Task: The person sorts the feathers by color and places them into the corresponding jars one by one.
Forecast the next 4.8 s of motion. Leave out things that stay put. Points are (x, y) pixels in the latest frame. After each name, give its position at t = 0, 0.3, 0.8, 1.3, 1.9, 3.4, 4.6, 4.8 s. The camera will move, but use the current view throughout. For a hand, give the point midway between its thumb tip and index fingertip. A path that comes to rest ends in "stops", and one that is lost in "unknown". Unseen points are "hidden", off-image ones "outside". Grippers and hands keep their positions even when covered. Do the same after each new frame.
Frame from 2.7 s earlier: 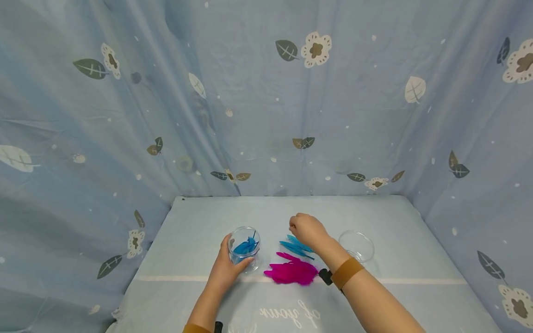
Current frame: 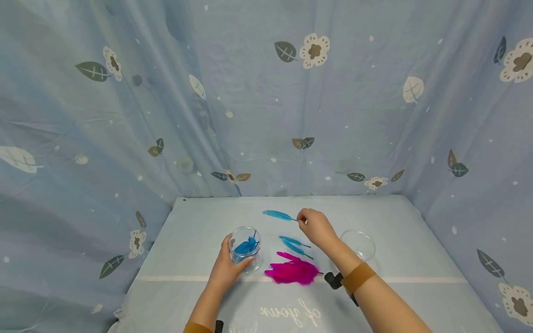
blue feather: (279, 216) (254, 222) (248, 239) (244, 246) hidden hidden hidden hidden
blue feather: (295, 249) (295, 249) (295, 249) (295, 249) (295, 249) (296, 247) (275, 222) (260, 224)
right hand: (296, 223) (274, 226) (261, 235) (250, 243) (265, 226) (309, 257) (288, 225) (276, 227)

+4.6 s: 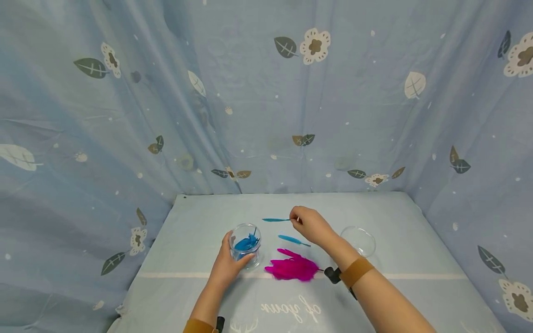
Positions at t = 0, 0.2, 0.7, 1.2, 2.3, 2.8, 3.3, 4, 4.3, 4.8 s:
blue feather: (275, 219) (261, 222) (247, 241) (243, 244) hidden hidden hidden hidden hidden hidden
blue feather: (292, 240) (292, 240) (292, 240) (292, 240) (292, 240) (292, 239) (292, 240) (285, 228) (273, 218) (251, 237)
right hand: (289, 223) (276, 224) (256, 238) (250, 243) (299, 237) (305, 247) (308, 245) (302, 234) (290, 223) (267, 232)

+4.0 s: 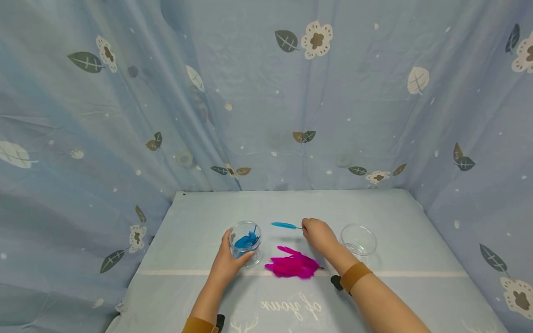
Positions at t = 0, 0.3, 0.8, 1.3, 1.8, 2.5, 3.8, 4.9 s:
blue feather: (286, 226) (273, 216) (251, 235) (245, 241) (245, 242) hidden hidden hidden
right hand: (302, 232) (290, 221) (268, 230) (255, 235) (254, 235) (367, 226) (358, 245) (358, 245)

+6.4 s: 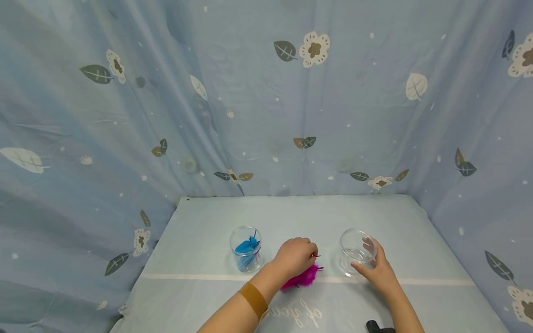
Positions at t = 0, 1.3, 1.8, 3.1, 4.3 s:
magenta feather: (313, 256) hidden (346, 261) stops
left hand: (314, 259) (368, 249) (341, 236) (320, 269) (367, 229)

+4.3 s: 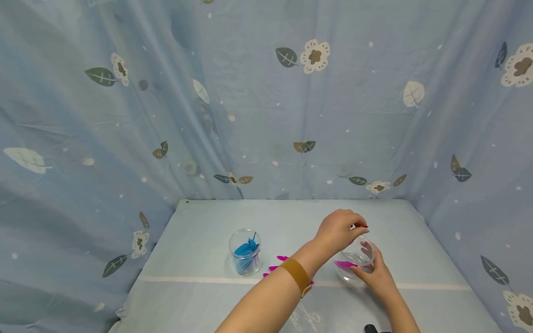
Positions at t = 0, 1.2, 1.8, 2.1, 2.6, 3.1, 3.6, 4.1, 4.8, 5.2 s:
magenta feather: (354, 227) hidden (357, 259) stops
magenta feather: hidden hidden hidden hidden (300, 263) (301, 264) (300, 259) (317, 237) (357, 233) (356, 241)
left hand: (365, 232) (371, 252) (357, 241) (321, 243) (296, 265) (294, 263) (297, 261) (316, 239) (361, 226) (361, 237)

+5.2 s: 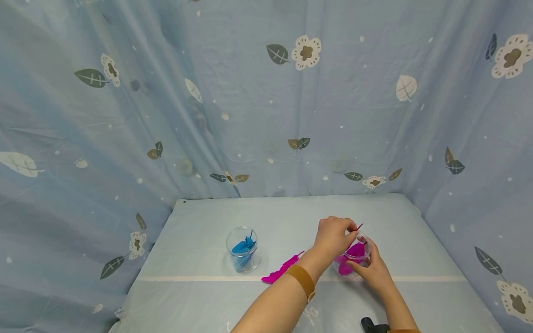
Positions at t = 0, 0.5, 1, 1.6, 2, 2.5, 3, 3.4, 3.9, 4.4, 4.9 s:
magenta feather: (291, 262) (291, 262) (291, 262) (291, 262) (295, 257) (296, 258) (297, 253) (305, 237) (330, 218) (352, 227) (355, 245)
left hand: (356, 233) (353, 245) (343, 235) (294, 252) (292, 259) (291, 262) (292, 256) (302, 242) (330, 221) (355, 229) (353, 245)

